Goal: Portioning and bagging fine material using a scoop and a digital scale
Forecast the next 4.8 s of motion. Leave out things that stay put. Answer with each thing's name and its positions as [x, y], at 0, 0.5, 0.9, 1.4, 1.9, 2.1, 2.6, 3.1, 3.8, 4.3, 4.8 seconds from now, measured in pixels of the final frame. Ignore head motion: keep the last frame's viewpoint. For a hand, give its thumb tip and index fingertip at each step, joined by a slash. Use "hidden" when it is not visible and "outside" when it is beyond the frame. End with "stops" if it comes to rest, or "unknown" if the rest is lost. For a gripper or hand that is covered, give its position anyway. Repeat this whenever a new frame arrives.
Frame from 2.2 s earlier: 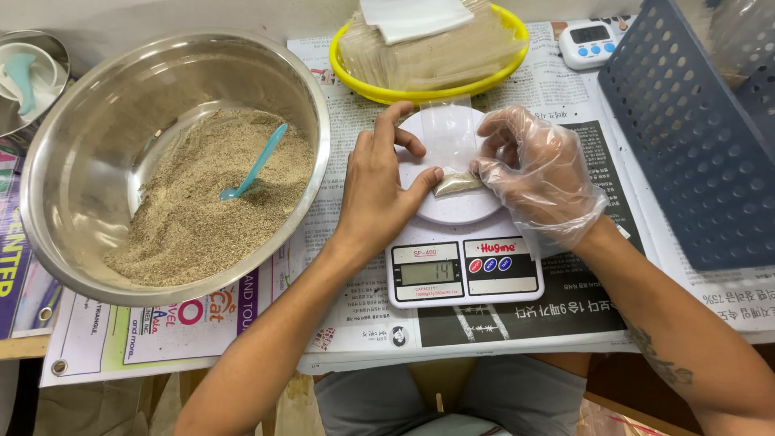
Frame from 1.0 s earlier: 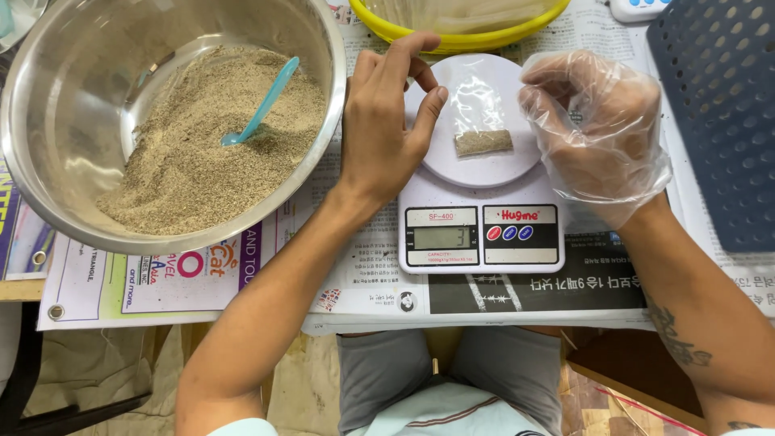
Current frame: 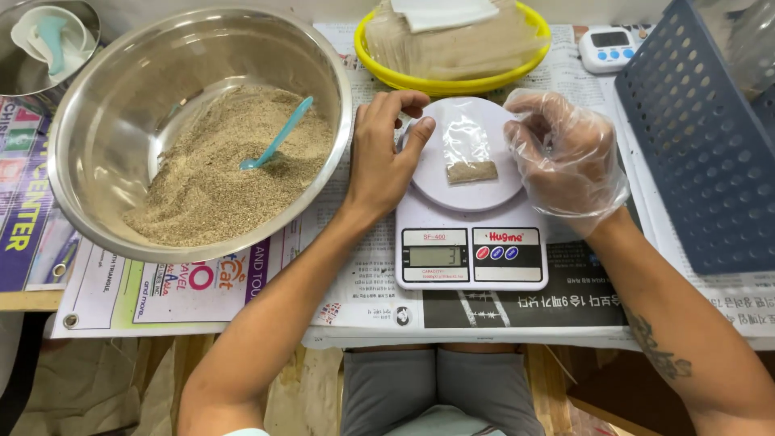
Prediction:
small clear plastic bag of powder: [467, 149] [467, 149] [467, 149] [467, 149] [445, 146] [452, 144] outside outside [763, 83] [752, 58] [756, 61]
left hand: [432, 117]/[427, 102] [438, 122]/[426, 102] [437, 112]/[422, 93] [463, 130]/[425, 87] [435, 135]/[424, 81] [444, 127]/[441, 96] outside outside outside outside outside
right hand: [512, 117]/[508, 107] [525, 112]/[518, 107] [526, 115]/[517, 109] [516, 118]/[507, 109] [521, 121]/[514, 115] [514, 122]/[522, 104] outside outside [734, 139]/[720, 123] [757, 118]/[754, 120] [657, 101]/[630, 74]

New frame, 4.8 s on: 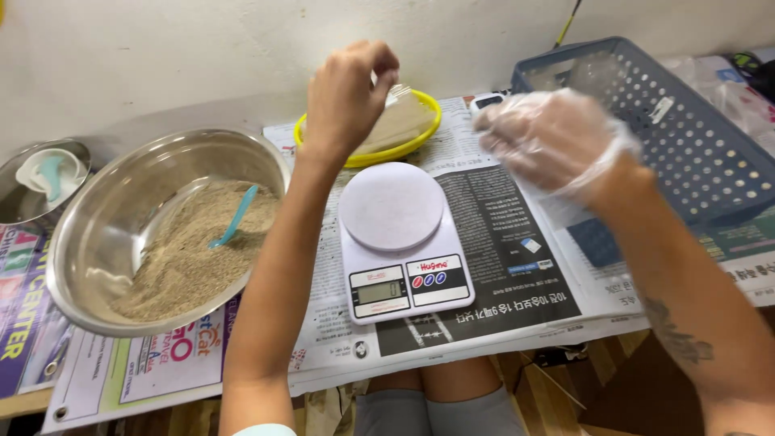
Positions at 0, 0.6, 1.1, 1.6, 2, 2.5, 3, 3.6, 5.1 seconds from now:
small clear plastic bag: hidden hidden hidden [394, 156] [387, 179] [383, 180] [367, 184] [364, 191] [368, 224]
left hand: [390, 73]/[392, 72] [386, 142]/[385, 136] [375, 120]/[375, 128] [378, 134]/[380, 140] [387, 160]/[394, 162] [381, 182]/[369, 181] [372, 195]/[358, 195] [373, 196]/[359, 197] [360, 216]/[366, 209]
right hand: [491, 145]/[474, 129] [394, 188]/[394, 184] [406, 175]/[401, 176] [407, 158]/[408, 148] [386, 186]/[386, 181] [393, 178]/[397, 153] [384, 192]/[378, 174] [386, 196]/[375, 187] [368, 256]/[349, 227]

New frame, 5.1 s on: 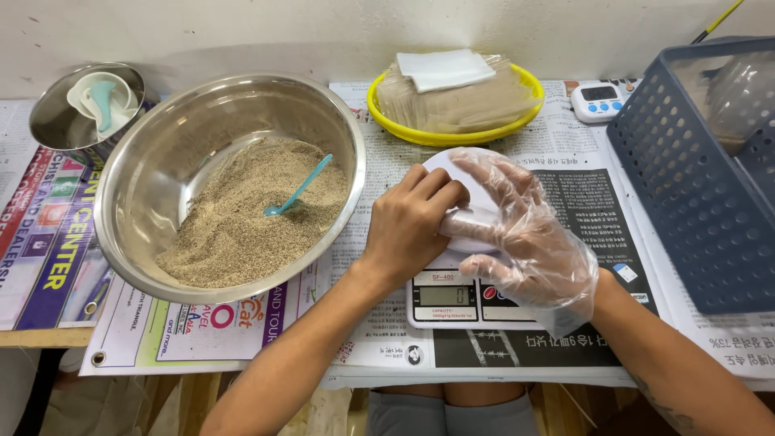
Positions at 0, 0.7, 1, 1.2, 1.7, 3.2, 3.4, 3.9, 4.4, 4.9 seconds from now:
small clear plastic bag: [458, 223] [469, 201] [424, 221] [203, 163] [130, 131] [157, 141] [159, 141] [163, 140] stops
teal plastic measuring scoop: [302, 187] [302, 187] [302, 187] [302, 187] [288, 206] [306, 163] [310, 160] [305, 160] [315, 142] [245, 94]
left hand: [442, 209]/[455, 204] [459, 194]/[442, 194] [413, 198]/[395, 199] [212, 127]/[191, 140] [136, 118]/[119, 138] [163, 143]/[144, 154] [161, 144]/[143, 153] [164, 145]/[146, 154] [163, 151]/[145, 160] [183, 162]/[153, 163]
right hand: [460, 265]/[437, 224] [504, 247]/[489, 206] [514, 195]/[522, 167] [408, 210]/[395, 168] [314, 190]/[321, 190] [310, 139]/[322, 148] [317, 136]/[318, 145] [289, 128]/[296, 140] [315, 86]/[315, 108] [277, 51]/[272, 70]

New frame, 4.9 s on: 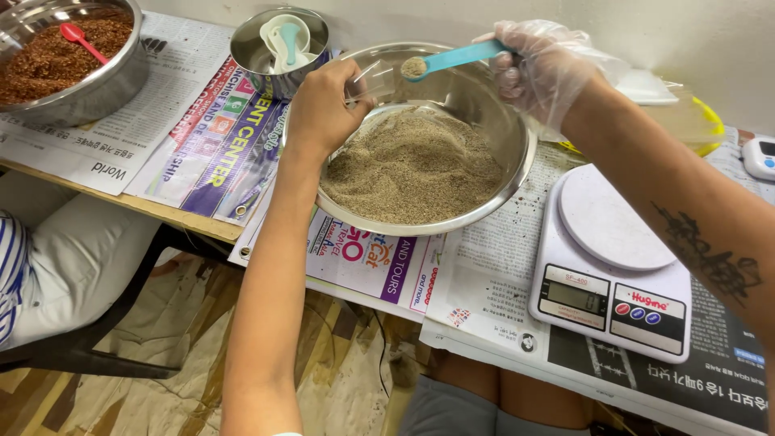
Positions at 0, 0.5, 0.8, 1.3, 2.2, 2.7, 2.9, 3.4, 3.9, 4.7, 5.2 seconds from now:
small clear plastic bag: [369, 85] [367, 92] [368, 86] [376, 86] [373, 94] [374, 94] [370, 95] [374, 94] [374, 96] [374, 100] [371, 109]
teal plastic measuring scoop: [451, 58] [386, 90] [426, 58] [449, 98] [488, 112] [448, 55] [413, 69] [458, 49] [476, 133] [482, 74] [395, 97]
left hand: [375, 104]/[357, 98] [378, 110]/[360, 106] [382, 111]/[363, 105] [380, 114]/[364, 105] [375, 125]/[362, 112] [376, 125]/[365, 114] [377, 128]/[367, 115] [375, 127]/[367, 112] [374, 129]/[368, 114] [373, 133]/[367, 118] [374, 140]/[368, 129]
right hand: [498, 26]/[486, 41] [431, 78]/[400, 75] [461, 39]/[448, 37] [452, 101]/[470, 111] [493, 50]/[496, 68] [490, 12]/[475, 33] [447, 38]/[435, 44] [483, 33]/[474, 29] [471, 117]/[465, 117] [524, 30]/[503, 52] [422, 73]/[412, 76]

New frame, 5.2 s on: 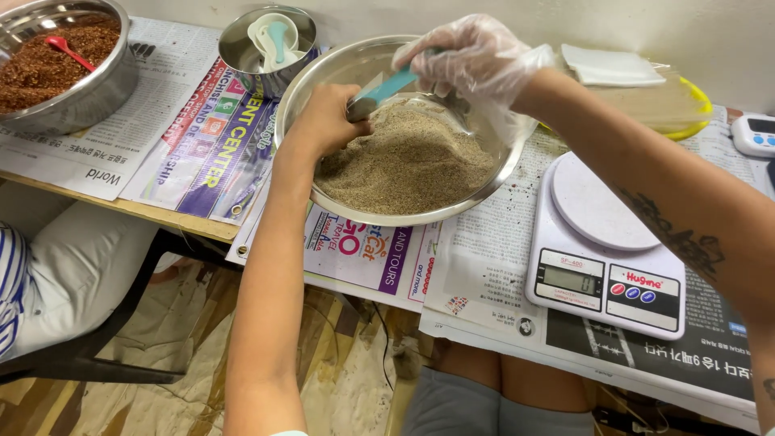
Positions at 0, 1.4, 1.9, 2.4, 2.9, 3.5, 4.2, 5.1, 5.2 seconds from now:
small clear plastic bag: [364, 102] [370, 95] [364, 82] [456, 75] [666, 152] [651, 163] [638, 158] [639, 162] [634, 164]
teal plastic measuring scoop: [387, 88] [459, 92] [419, 135] stops
left hand: [369, 133]/[362, 122] [372, 126]/[361, 116] [374, 110]/[361, 107] [484, 17]/[488, 26] [683, 106]/[710, 109] [641, 191]/[656, 144] [640, 183]/[645, 141] [640, 184]/[652, 143] [621, 191]/[640, 148]
right hand: [414, 63]/[403, 66] [484, 64]/[464, 69] [427, 106]/[415, 99] [601, 131]/[592, 121] [638, 178]/[638, 150] [653, 174]/[657, 164] [650, 179]/[651, 159] [643, 176]/[652, 161] [642, 175]/[646, 169]

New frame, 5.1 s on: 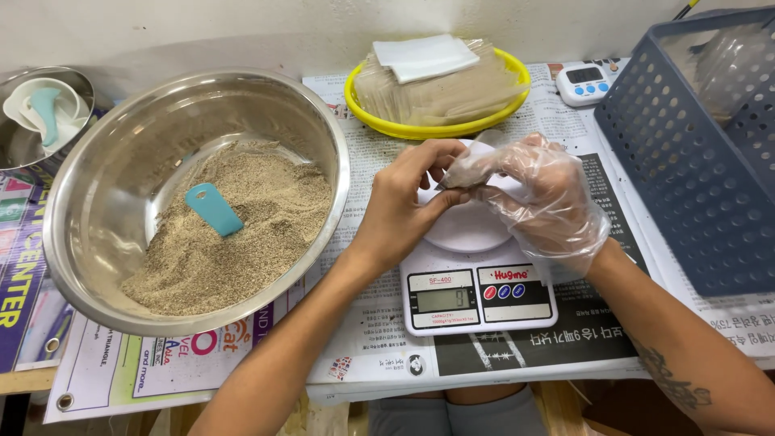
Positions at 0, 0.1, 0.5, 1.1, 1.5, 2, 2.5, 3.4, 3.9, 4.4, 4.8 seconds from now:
small clear plastic bag: [464, 172] [461, 173] [460, 180] [466, 179] [464, 188] [463, 186] [467, 173] [455, 179] [466, 176] [471, 188] [470, 194]
left hand: [472, 195]/[465, 152] [461, 203]/[460, 157] [468, 199]/[457, 174] [476, 192]/[465, 165] [481, 193]/[468, 183] [477, 182]/[466, 188] [466, 176]/[459, 173] [441, 143]/[443, 144] [461, 195]/[454, 170] [464, 178]/[464, 182] [463, 190]/[455, 188]
right hand: [473, 184]/[477, 165] [473, 183]/[475, 175] [465, 190]/[471, 180] [470, 191]/[472, 169] [475, 181]/[475, 174] [473, 175]/[480, 158] [461, 183]/[466, 171] [460, 191]/[465, 181] [476, 191]/[471, 177] [489, 170]/[485, 166] [494, 176]/[498, 139]

